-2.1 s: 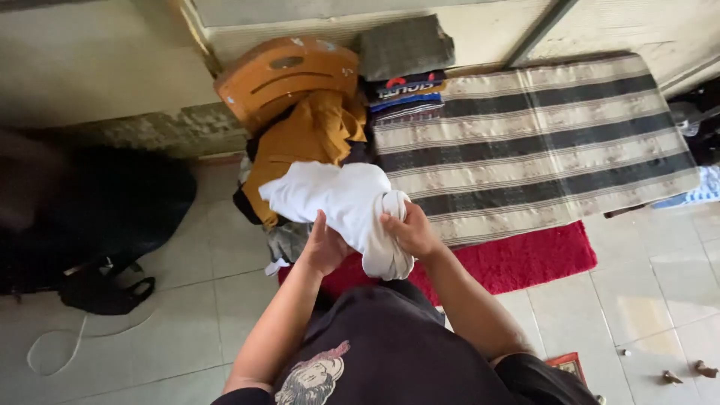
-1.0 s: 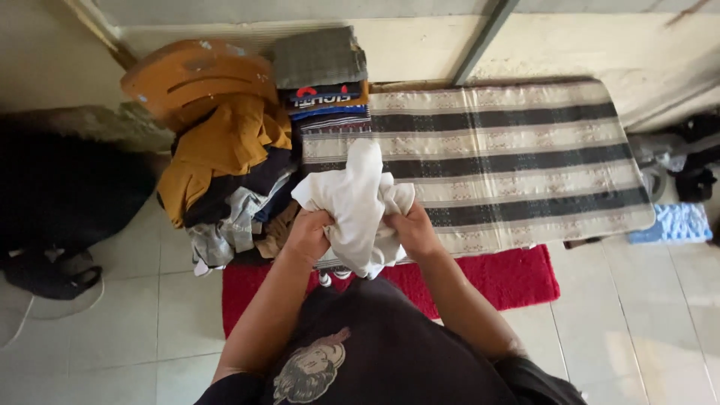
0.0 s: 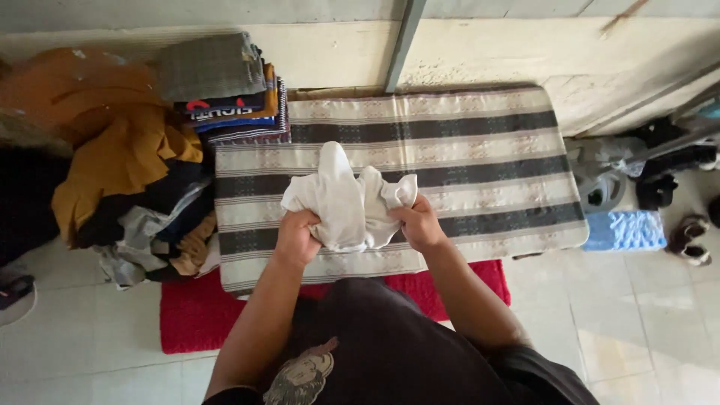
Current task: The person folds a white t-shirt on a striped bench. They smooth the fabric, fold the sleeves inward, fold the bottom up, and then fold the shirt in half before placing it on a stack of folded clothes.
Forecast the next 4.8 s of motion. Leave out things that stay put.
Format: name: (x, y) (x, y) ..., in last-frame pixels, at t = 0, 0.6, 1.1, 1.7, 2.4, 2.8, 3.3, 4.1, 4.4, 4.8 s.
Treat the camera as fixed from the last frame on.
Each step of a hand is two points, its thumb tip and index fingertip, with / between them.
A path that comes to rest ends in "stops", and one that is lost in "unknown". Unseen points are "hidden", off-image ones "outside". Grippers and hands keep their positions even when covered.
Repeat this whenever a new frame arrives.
white t-shirt: (347, 205) (354, 178) (380, 223) (431, 226) (446, 221) (444, 231) (438, 229) (441, 206) (435, 206) (429, 192)
left hand: (319, 221)/(320, 193) (361, 210)/(359, 187) (373, 240)/(358, 253) (436, 213)/(430, 178) (426, 211)/(420, 201) (421, 205)/(431, 189) (430, 232)/(408, 189) (402, 193)/(389, 188) (388, 181)/(374, 170) (364, 145)/(354, 143)
right hand: (388, 212)/(385, 198) (405, 185)/(392, 188) (398, 207)/(407, 185) (457, 212)/(449, 192) (483, 200)/(476, 190) (469, 204)/(499, 157) (446, 198)/(443, 187) (500, 177)/(494, 171) (480, 182)/(486, 182) (495, 157)/(502, 153)

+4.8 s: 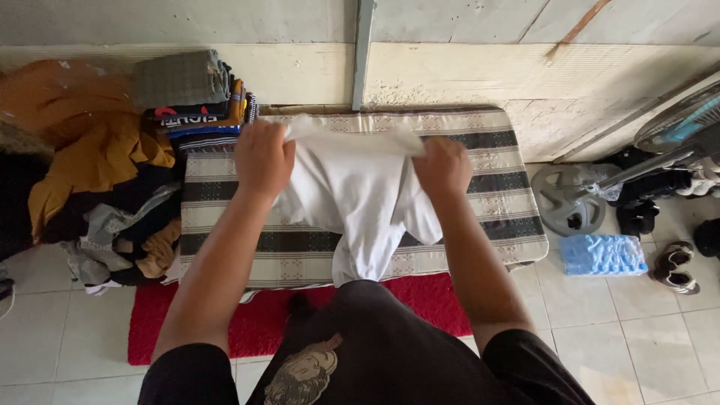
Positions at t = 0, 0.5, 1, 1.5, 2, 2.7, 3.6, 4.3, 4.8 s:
white t-shirt: (358, 188) (360, 106) (347, 185) (344, 196) (352, 195) (369, 204) (354, 199) (337, 190) (339, 189)
left hand: (290, 139)/(283, 138) (284, 70)/(279, 44) (308, 213)/(302, 211) (347, 222)/(357, 244) (355, 250)/(353, 226) (363, 247)/(369, 241) (366, 225)/(354, 227) (317, 220)/(311, 203) (321, 216)/(320, 204)
right hand: (423, 158)/(429, 154) (457, 67)/(454, 50) (409, 223)/(408, 221) (365, 259)/(362, 252) (386, 236)/(384, 227) (390, 221)/(386, 222) (372, 220)/(367, 223) (357, 215)/(356, 210) (358, 214)/(360, 201)

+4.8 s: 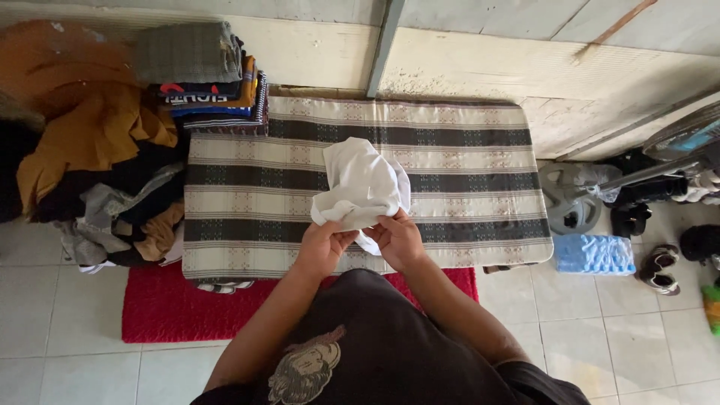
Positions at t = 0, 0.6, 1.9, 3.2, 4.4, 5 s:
left hand: (342, 217)/(340, 203) (318, 205)/(333, 199) (344, 201)/(347, 207) (339, 219)/(339, 214) (348, 214)/(346, 208) (355, 212)/(356, 206)
right hand: (379, 216)/(382, 203) (377, 221)/(393, 210) (361, 229)/(368, 214) (374, 210)/(373, 199) (365, 222)/(375, 211) (372, 226)/(367, 219)

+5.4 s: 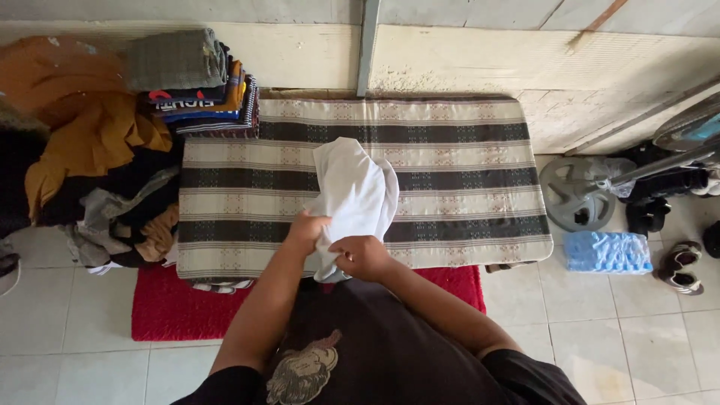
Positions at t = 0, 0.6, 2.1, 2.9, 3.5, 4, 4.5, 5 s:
white t-shirt: (353, 200) (348, 228) (308, 206) (308, 213) (336, 222) (345, 231) (344, 224) (335, 209)
left hand: (343, 216)/(318, 210) (326, 233)/(332, 223) (260, 144)/(254, 143) (280, 201)/(275, 171) (333, 195)/(331, 195) (342, 192)/(340, 188) (335, 187)/(337, 183) (296, 171)/(292, 167)
right hand: (341, 255)/(332, 247) (331, 224)/(325, 200) (328, 225)/(336, 200) (323, 221)/(318, 206) (359, 195)/(354, 190) (355, 200)/(355, 193) (358, 221)/(357, 207) (377, 189)/(383, 185)

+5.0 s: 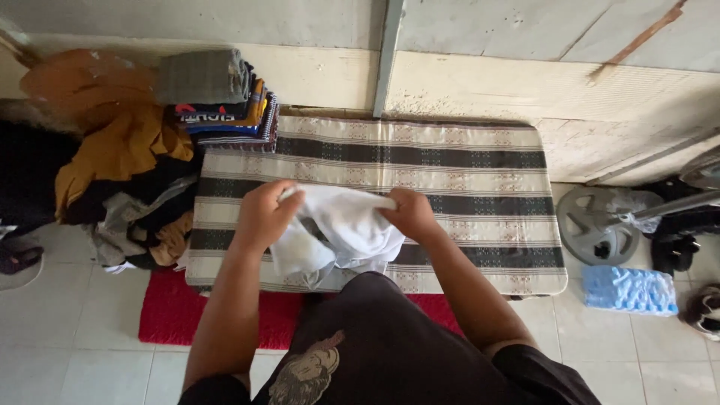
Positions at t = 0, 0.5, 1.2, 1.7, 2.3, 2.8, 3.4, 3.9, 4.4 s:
white t-shirt: (339, 231) (331, 227) (333, 228) (349, 234) (371, 222) (411, 193) (411, 224) (427, 229) (475, 253)
left hand: (302, 192)/(299, 187) (276, 176)/(274, 176) (276, 191)/(274, 189) (339, 218)/(329, 199) (355, 201)/(342, 167) (359, 157)/(360, 143) (398, 217)/(392, 193) (386, 199)/(381, 194) (401, 208)/(411, 195)
right hand: (383, 212)/(389, 208) (382, 225)/(388, 219) (389, 235)/(394, 224) (410, 228)/(411, 220) (467, 204)/(469, 200) (555, 167)/(544, 165) (476, 237)/(491, 199) (533, 231)/(532, 210) (600, 268)/(613, 251)

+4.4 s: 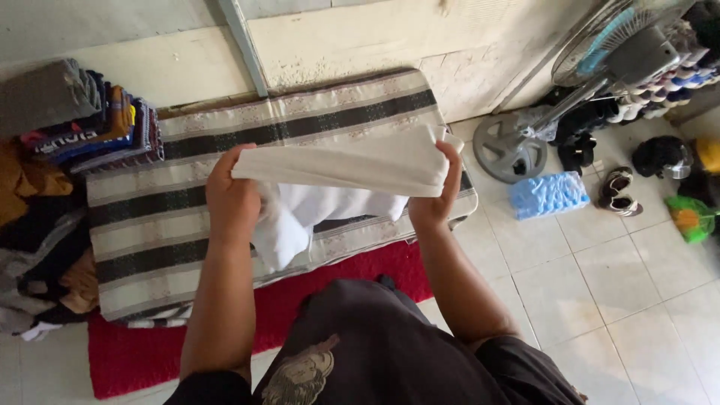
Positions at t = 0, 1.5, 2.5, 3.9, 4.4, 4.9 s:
white t-shirt: (333, 186) (365, 185) (354, 154) (342, 150) (338, 153) (339, 157)
left hand: (247, 164)/(256, 149) (320, 160)/(297, 167) (299, 123)/(296, 121) (342, 129)/(325, 104) (375, 191)/(365, 162) (381, 210)/(374, 201)
right hand: (443, 163)/(449, 145) (456, 165)/(459, 166) (396, 94)/(400, 90) (351, 115)/(359, 96) (367, 168)/(374, 148) (381, 204)/(384, 183)

